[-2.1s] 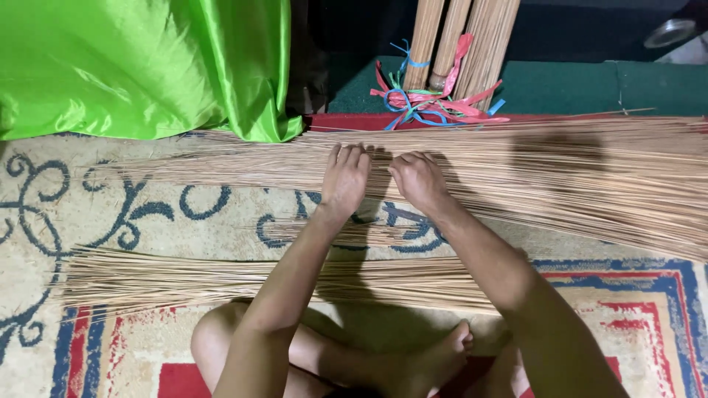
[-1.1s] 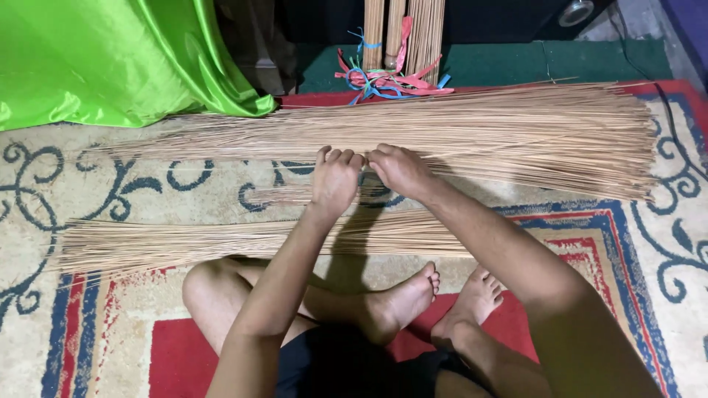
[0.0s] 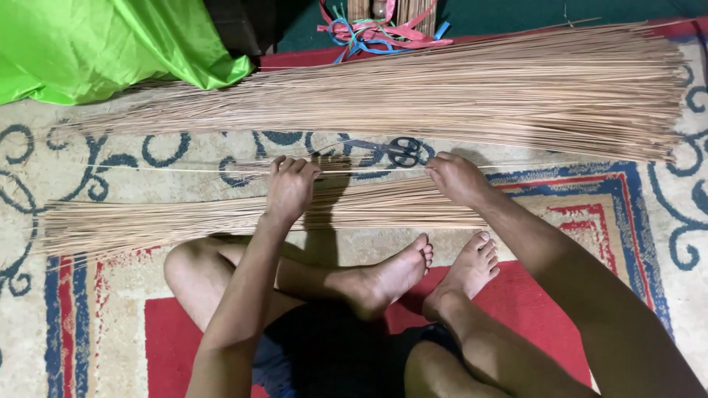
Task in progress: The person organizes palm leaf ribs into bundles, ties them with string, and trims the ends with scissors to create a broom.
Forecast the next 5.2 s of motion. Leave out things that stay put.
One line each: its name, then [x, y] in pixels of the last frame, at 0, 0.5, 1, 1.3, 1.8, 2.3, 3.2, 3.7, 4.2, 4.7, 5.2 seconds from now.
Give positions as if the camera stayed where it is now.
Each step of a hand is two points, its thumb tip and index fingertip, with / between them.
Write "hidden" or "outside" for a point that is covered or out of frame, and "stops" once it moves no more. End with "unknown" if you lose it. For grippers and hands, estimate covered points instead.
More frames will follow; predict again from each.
pair of thin palm ribs: [371, 170] [274, 178] [242, 177] [261, 178] [287, 195] [291, 190] [285, 184] [287, 188] [285, 194] [303, 198] [301, 192]
left hand: [316, 173]/[314, 172] [363, 175]/[363, 177] [361, 174]/[361, 174] [384, 167]/[381, 173] [409, 187]/[410, 188] [409, 187]/[410, 190] [393, 177]/[397, 176] [395, 176]/[403, 176] [392, 179]/[396, 186] [400, 193]/[400, 198] [379, 192]/[380, 193]
right hand: [431, 173]/[430, 170] [409, 181]/[407, 179] [445, 177]/[439, 175] [476, 172]/[468, 167] [496, 193]/[495, 189] [488, 191]/[483, 190] [494, 162]/[495, 155] [495, 160]/[503, 149] [503, 160]/[513, 151] [439, 194]/[432, 177] [452, 197]/[444, 194]

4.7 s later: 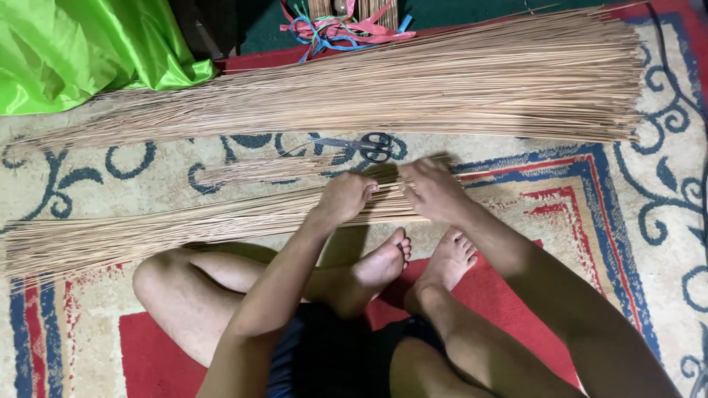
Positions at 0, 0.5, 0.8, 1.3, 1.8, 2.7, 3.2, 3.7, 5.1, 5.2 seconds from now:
pair of thin palm ribs: [271, 202] [269, 196] [278, 193] [290, 182] [371, 187] [471, 189] [498, 207] [482, 208] [457, 205] [458, 207]
black-handled scissors: [358, 145] [358, 145] [358, 145] [358, 145] [358, 145] [358, 145] [358, 145] [358, 145] [381, 150] [375, 150]
left hand: [371, 191]/[371, 197] [348, 191]/[350, 192] [346, 195]/[353, 195] [333, 188]/[334, 187] [364, 196]/[369, 192] [336, 189]/[343, 188] [350, 200]/[355, 196] [303, 196]/[304, 186] [317, 188]/[317, 177] [318, 189]/[318, 178]
right hand: [409, 190]/[401, 173] [422, 192]/[414, 189] [412, 193]/[411, 194] [431, 187]/[427, 185] [390, 193]/[389, 193] [432, 187]/[429, 189] [380, 201]/[373, 200] [371, 201]/[368, 201] [407, 161]/[411, 153] [397, 167]/[406, 153]

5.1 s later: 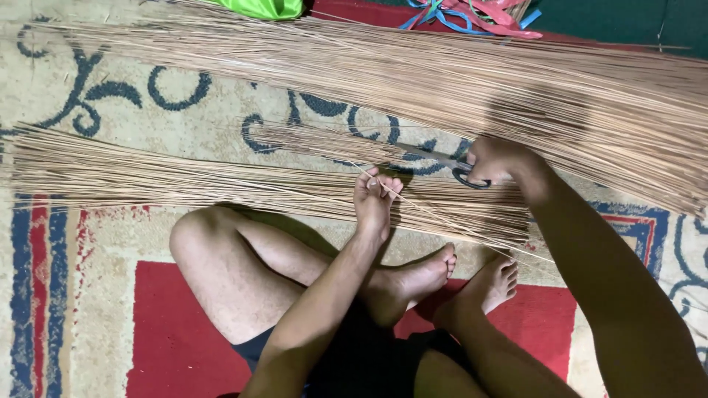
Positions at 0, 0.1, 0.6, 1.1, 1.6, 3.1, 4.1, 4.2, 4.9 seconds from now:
pair of thin palm ribs: [520, 252] [519, 254] [517, 266] [516, 270] [516, 272] [521, 278] [516, 279] [516, 280] [524, 277]
black-handled scissors: [451, 163] [452, 165] [423, 160] [402, 162] [397, 162] [397, 164] [393, 164] [393, 164] [396, 148]
left hand: [370, 179]/[373, 167] [369, 180]/[372, 168] [372, 182]/[365, 175] [374, 184]/[367, 177] [376, 185]/[370, 178] [377, 188]/[370, 181] [375, 187]/[368, 180] [375, 187]/[368, 180] [369, 190]/[361, 183]
right hand: [474, 183]/[475, 173] [467, 190]/[476, 175] [433, 177]/[449, 167] [415, 175]/[435, 167] [415, 172]/[430, 164] [417, 177]/[434, 164] [412, 176]/[426, 162] [410, 178]/[422, 162] [415, 163]/[425, 153]

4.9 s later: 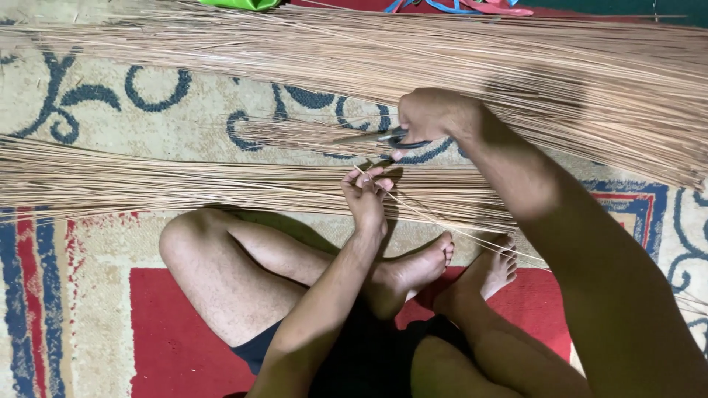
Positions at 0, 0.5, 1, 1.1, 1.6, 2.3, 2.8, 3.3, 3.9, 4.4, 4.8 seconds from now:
pair of thin palm ribs: [525, 256] [527, 254] [526, 249] [529, 247] [517, 218] [446, 173] [400, 162] [333, 170] [285, 166] [237, 170] [228, 169]
black-handled scissors: [387, 134] [433, 132] [427, 131] [417, 125] stops
left hand: [363, 178]/[355, 171] [359, 176]/[352, 167] [348, 166]/[346, 155] [347, 163]/[346, 153] [315, 139]/[276, 142] [312, 157]/[303, 157] [342, 171]/[340, 170] [376, 182]/[373, 181] [359, 177]/[353, 176] [350, 173]/[354, 170] [365, 166]/[364, 168]
right hand: [408, 147]/[418, 136] [455, 148]/[454, 133] [447, 150]/[448, 137] [438, 164]/[434, 157] [432, 184]/[425, 183] [457, 181]/[451, 180] [433, 180]/[427, 175] [413, 186]/[409, 183] [434, 184]/[432, 181] [457, 185]/[448, 182] [478, 175]/[472, 163]

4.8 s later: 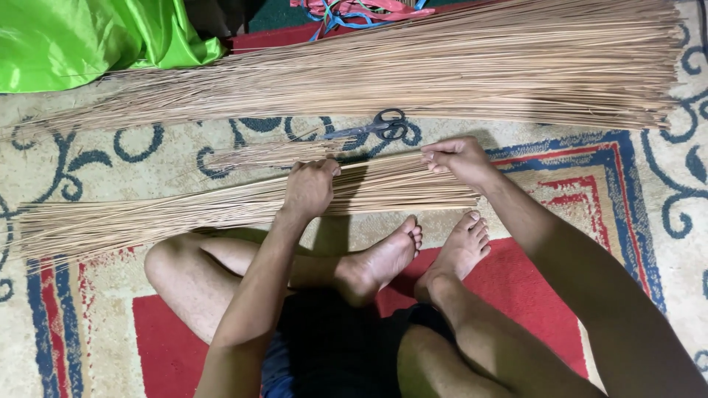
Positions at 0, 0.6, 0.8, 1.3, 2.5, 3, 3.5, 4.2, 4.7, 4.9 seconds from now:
pair of thin palm ribs: [210, 192] [259, 187] [264, 191] hidden hidden hidden hidden hidden hidden hidden
bundle of trimmed palm ribs: [248, 206] [248, 206] [248, 206] [248, 206] [248, 206] [248, 206] [248, 206] [248, 206] [227, 220] [224, 222]
left hand: [329, 173]/[332, 176] [372, 170]/[378, 166] [379, 172]/[386, 174] [383, 180]/[388, 177] [301, 189]/[293, 157] [247, 164]/[238, 147] [260, 133]/[261, 124] [327, 153]/[320, 141] [330, 239]/[326, 187] [318, 228]/[322, 186]
right hand: [431, 157]/[424, 149] [478, 146]/[483, 141] [480, 157]/[484, 153] [476, 170]/[482, 164] [472, 123]/[478, 115] [350, 111]/[358, 101] [306, 117]/[309, 108] [392, 167]/[392, 140] [390, 236]/[382, 171] [390, 227]/[378, 173]

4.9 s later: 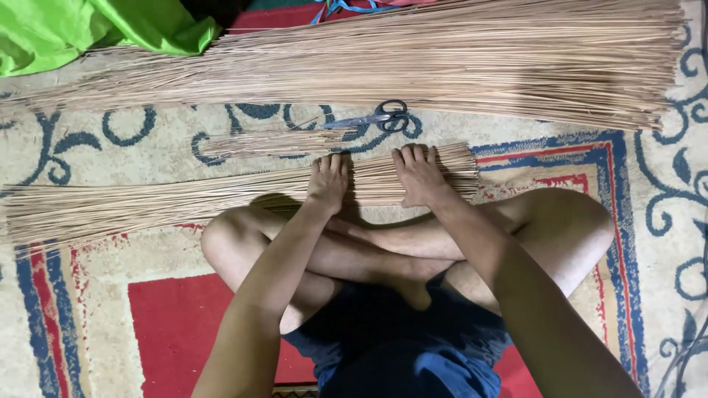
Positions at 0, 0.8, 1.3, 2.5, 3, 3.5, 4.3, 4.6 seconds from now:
bundle of trimmed palm ribs: [243, 192] [255, 192] [282, 188] [256, 196] [258, 191] [262, 190] [256, 200] [257, 201]
left hand: [334, 203]/[340, 161] [330, 215]/[341, 172] [341, 204]/[357, 165] [327, 214]/[328, 168] [307, 197]/[313, 165] [308, 185]/[314, 170] [306, 204]/[311, 175] [303, 203]/[311, 172]
right hand: [406, 204]/[396, 150] [399, 191]/[395, 157] [387, 184]/[391, 157] [382, 199]/[378, 169] [377, 202]/[373, 169] [379, 195]/[374, 168] [378, 201]/[373, 178] [377, 202]/[372, 177]

